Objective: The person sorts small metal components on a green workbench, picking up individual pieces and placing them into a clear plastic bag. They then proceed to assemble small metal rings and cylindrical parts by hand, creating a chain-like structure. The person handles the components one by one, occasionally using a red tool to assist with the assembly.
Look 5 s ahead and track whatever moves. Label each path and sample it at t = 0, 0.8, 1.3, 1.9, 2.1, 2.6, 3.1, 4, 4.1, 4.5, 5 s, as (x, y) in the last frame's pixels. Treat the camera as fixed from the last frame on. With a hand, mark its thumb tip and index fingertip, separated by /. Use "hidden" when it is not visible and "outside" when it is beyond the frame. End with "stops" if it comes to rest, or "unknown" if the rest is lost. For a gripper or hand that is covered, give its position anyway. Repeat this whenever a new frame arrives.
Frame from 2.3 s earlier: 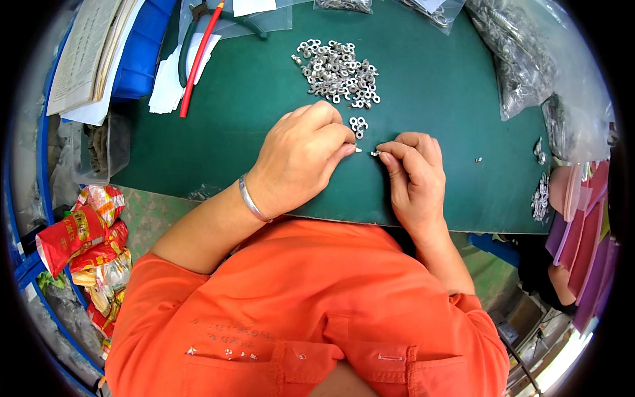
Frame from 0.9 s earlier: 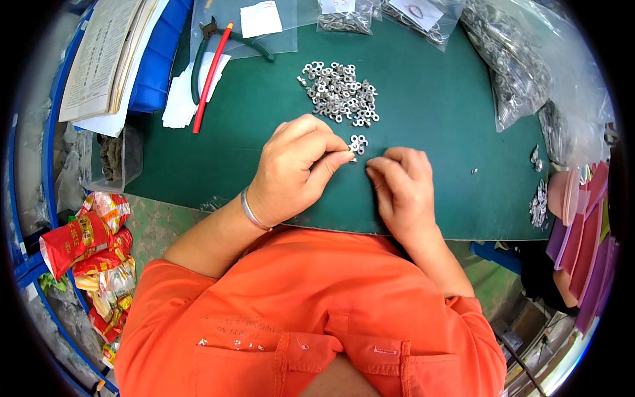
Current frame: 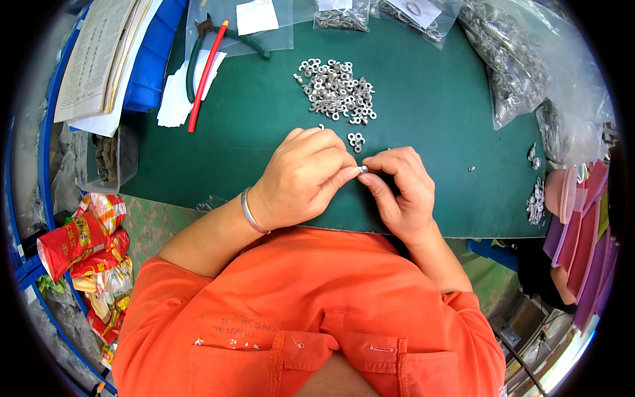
small silver metal hook: hidden (347, 158) (353, 158) (349, 173) (345, 178) (337, 190) stops
small silver metal hook: (363, 169) (343, 186) (341, 181) stops
small silver metal hook: hidden hidden hidden (358, 149) (358, 149) (350, 149) (352, 148) (336, 171) stops
small silver metal hook: hidden hidden hidden hidden hidden hidden hidden (348, 139) (348, 140) (354, 145) (358, 147)
left hand: (353, 171)/(346, 168) (333, 135)/(324, 145) (340, 147)/(338, 145) (340, 176)/(343, 173) (333, 184)/(334, 180) (341, 154)/(345, 142) (345, 154)/(347, 143) (341, 149)/(346, 133) (340, 148)/(347, 131) (343, 151)/(344, 144) (348, 152)/(352, 143)
right hand: (362, 175)/(369, 167) (355, 186)/(358, 180) (362, 164)/(364, 159) (379, 159)/(384, 154) (374, 153)/(379, 147) (363, 155)/(366, 149) (364, 156)/(366, 150) (365, 145)/(362, 135) (366, 145)/(362, 134) (373, 149)/(372, 142) (371, 156)/(373, 149)

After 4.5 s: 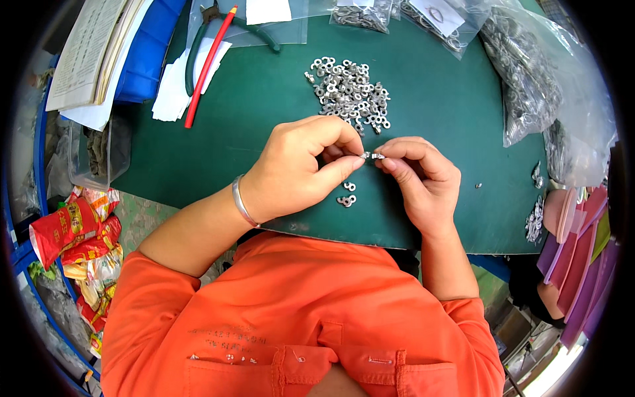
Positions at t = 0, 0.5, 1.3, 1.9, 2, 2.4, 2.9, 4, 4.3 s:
small silver metal hook: hidden hidden (334, 138) (342, 140) (344, 141) (342, 148) (343, 160) hidden hidden
small silver metal hook: hidden hidden hidden (366, 141) (366, 142) (363, 145) (362, 155) (367, 177) (367, 177)
left hand: (352, 160)/(354, 153) (358, 163)/(363, 153) (325, 154)/(327, 142) (340, 145)/(344, 113) (340, 145)/(345, 111) (340, 150)/(352, 122) (344, 163)/(347, 149) (341, 140)/(352, 129) (348, 146)/(359, 131)
right hand: (384, 159)/(384, 153) (381, 168)/(384, 161) (375, 151)/(377, 140) (366, 147)/(377, 126) (365, 148)/(379, 122) (363, 151)/(380, 119) (361, 156)/(374, 129) (380, 148)/(385, 141) (386, 151)/(389, 145)

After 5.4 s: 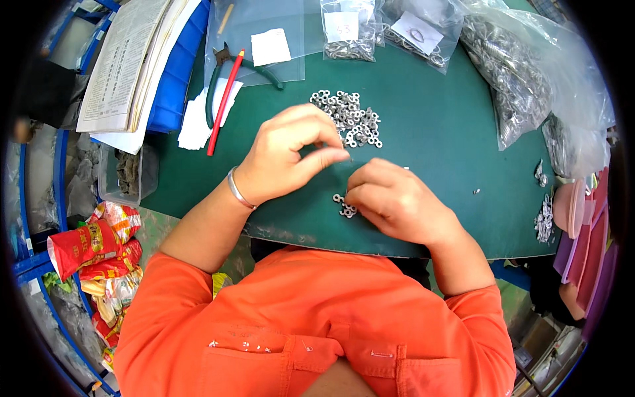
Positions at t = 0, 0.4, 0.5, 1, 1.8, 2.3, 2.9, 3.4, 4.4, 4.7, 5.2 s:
small silver metal hook: hidden hidden hidden hidden hidden (343, 140) (352, 151) (352, 153) hidden hidden hidden
small silver metal hook: hidden hidden hidden hidden hidden (372, 134) (365, 150) (365, 151) hidden hidden hidden
left hand: (339, 157)/(336, 150) (344, 148)/(347, 133) (342, 148)/(346, 136) (339, 153)/(346, 139) (337, 144)/(343, 134) (336, 146)/(341, 134) (348, 159)/(348, 137) (348, 163)/(349, 134) (342, 138)/(349, 132) (340, 133)/(345, 123) (350, 150)/(351, 136)
right hand: (359, 199)/(357, 196) (369, 146)/(368, 138) (370, 148)/(372, 141) (370, 154)/(374, 147) (374, 167)/(370, 158) (376, 139)/(379, 135) (365, 158)/(379, 136) (366, 157)/(381, 138) outside outside (363, 156)/(366, 148)

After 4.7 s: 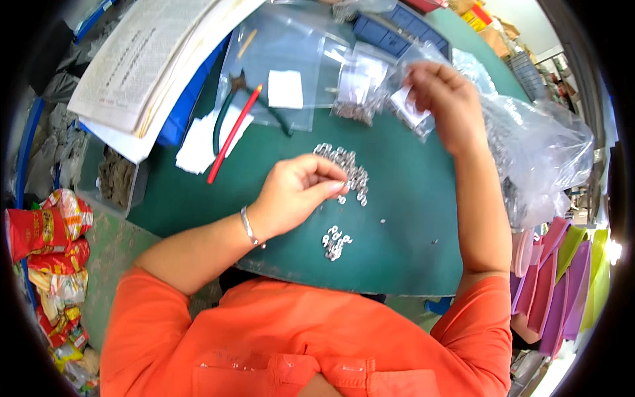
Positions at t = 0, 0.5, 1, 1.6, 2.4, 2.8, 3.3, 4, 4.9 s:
small silver metal hook: hidden hidden hidden (342, 205) (347, 218) hidden hidden hidden hidden
left hand: (336, 186)/(340, 177) (344, 202)/(345, 191) (315, 191)/(312, 182) (329, 205)/(330, 194) (333, 208)/(334, 204) (334, 214)/(345, 192) (320, 195)/(327, 188) (323, 194)/(324, 187) (332, 198)/(327, 180)
right hand: (417, 73)/(408, 68) (352, 208)/(356, 202) (346, 243)/(345, 236) (348, 210)/(349, 205) (353, 225)/(357, 222) (343, 218)/(348, 213) (347, 212)/(343, 203) (345, 201)/(350, 197) (360, 187)/(357, 181)

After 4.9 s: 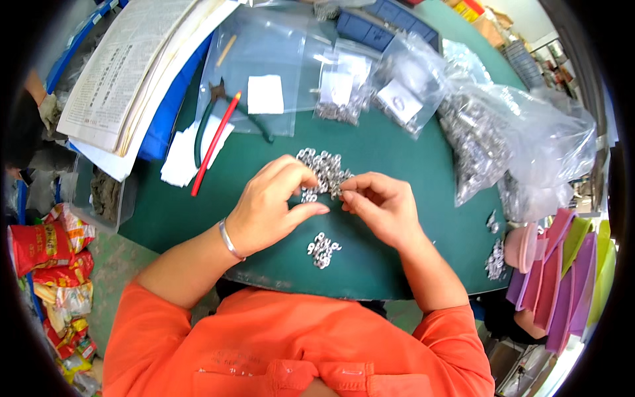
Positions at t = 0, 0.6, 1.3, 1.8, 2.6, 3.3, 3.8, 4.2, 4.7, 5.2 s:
small silver metal hook: hidden hidden (351, 203) (343, 213) (339, 220) hidden hidden hidden hidden hidden
small silver metal hook: hidden hidden hidden (345, 197) (345, 197) (345, 198) (349, 210) (342, 219) (334, 232) (334, 232)
small silver metal hook: hidden hidden hidden hidden hidden hidden hidden hidden (336, 190) (341, 210)
left hand: (318, 204)/(311, 186) (303, 198)/(298, 179) (308, 183)/(301, 177) (329, 219)/(330, 206) (325, 223)/(330, 218) (309, 179)/(312, 170) (308, 179)/(311, 171) (309, 177)/(310, 171) (308, 175)/(309, 170) (313, 178)/(313, 173)
right hand: (348, 191)/(344, 185) (400, 139)/(397, 129) (360, 207)/(363, 199) (348, 216)/(356, 204) (342, 227)/(344, 222) (348, 203)/(352, 196) (356, 211)/(360, 207) (354, 223)/(359, 225) (339, 196)/(346, 193) (342, 212)/(352, 194)

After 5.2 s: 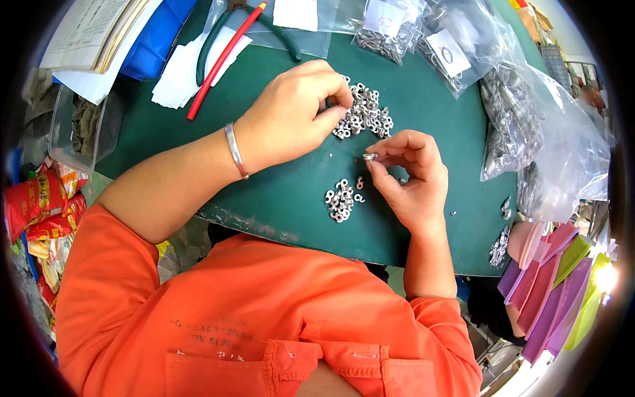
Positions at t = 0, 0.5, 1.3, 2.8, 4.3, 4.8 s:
small silver metal hook: hidden hidden hidden (369, 157) (355, 149) (351, 139)
left hand: (343, 114)/(345, 107) (352, 156)/(357, 150) (345, 109)/(346, 103) (357, 158)/(355, 152) (345, 153)/(350, 143) (341, 142)/(348, 128)
right hand: (370, 160)/(388, 141) (379, 160)/(392, 140) (468, 35)/(464, 26) (369, 166)/(375, 155) (363, 159)/(368, 151) (391, 154)/(395, 152)

